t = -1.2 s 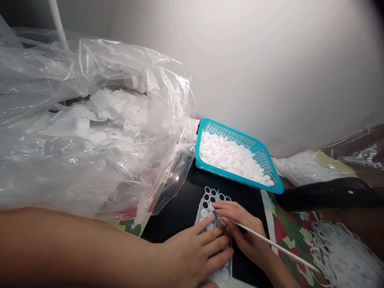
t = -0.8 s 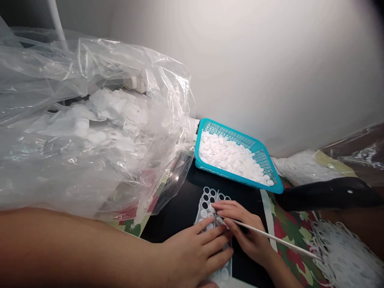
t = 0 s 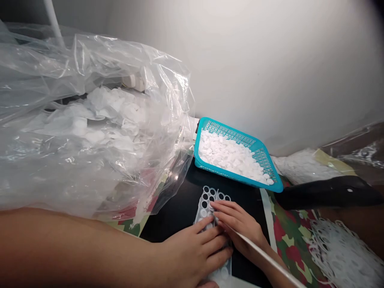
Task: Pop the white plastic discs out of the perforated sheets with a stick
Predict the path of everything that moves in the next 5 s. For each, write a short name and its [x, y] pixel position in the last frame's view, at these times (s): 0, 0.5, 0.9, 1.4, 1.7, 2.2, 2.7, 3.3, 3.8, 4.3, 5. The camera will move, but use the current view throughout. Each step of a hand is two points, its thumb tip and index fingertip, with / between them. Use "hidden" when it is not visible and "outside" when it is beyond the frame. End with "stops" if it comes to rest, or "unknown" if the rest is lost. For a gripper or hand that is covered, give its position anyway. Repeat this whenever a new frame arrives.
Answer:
white stick: [264, 254] [270, 241] [274, 239] [296, 239] [287, 241] [278, 237] [280, 231] [278, 232] [273, 224] [268, 232] [272, 234]
translucent perforated disc sheet: [214, 236] [217, 237] [218, 237] [219, 238] [217, 238] [212, 243] [211, 245] [211, 245] [212, 245] [213, 246] [215, 247]
left hand: outside/[235, 248] outside/[233, 250] outside/[233, 250] [223, 287]/[234, 250] outside/[232, 250] [221, 220]/[220, 215] [213, 209]/[213, 213] [212, 209]/[213, 212] [214, 207]/[213, 211] [211, 210]/[218, 210] [212, 209]/[219, 202]
right hand: [224, 223]/[212, 217] [240, 210]/[234, 199] [250, 213]/[247, 200] [264, 211]/[264, 198] [249, 214]/[241, 204] [235, 217]/[225, 210] [237, 213]/[229, 207] [236, 215]/[229, 210] [237, 212]/[230, 209] [227, 223]/[219, 219] [231, 219]/[222, 214]

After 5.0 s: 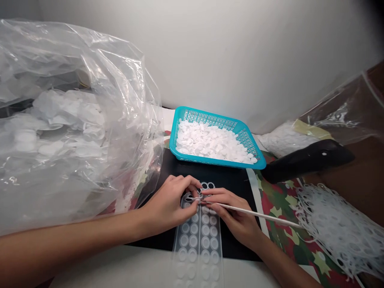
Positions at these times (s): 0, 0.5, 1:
white stick: [252, 213] [251, 225] [250, 240]

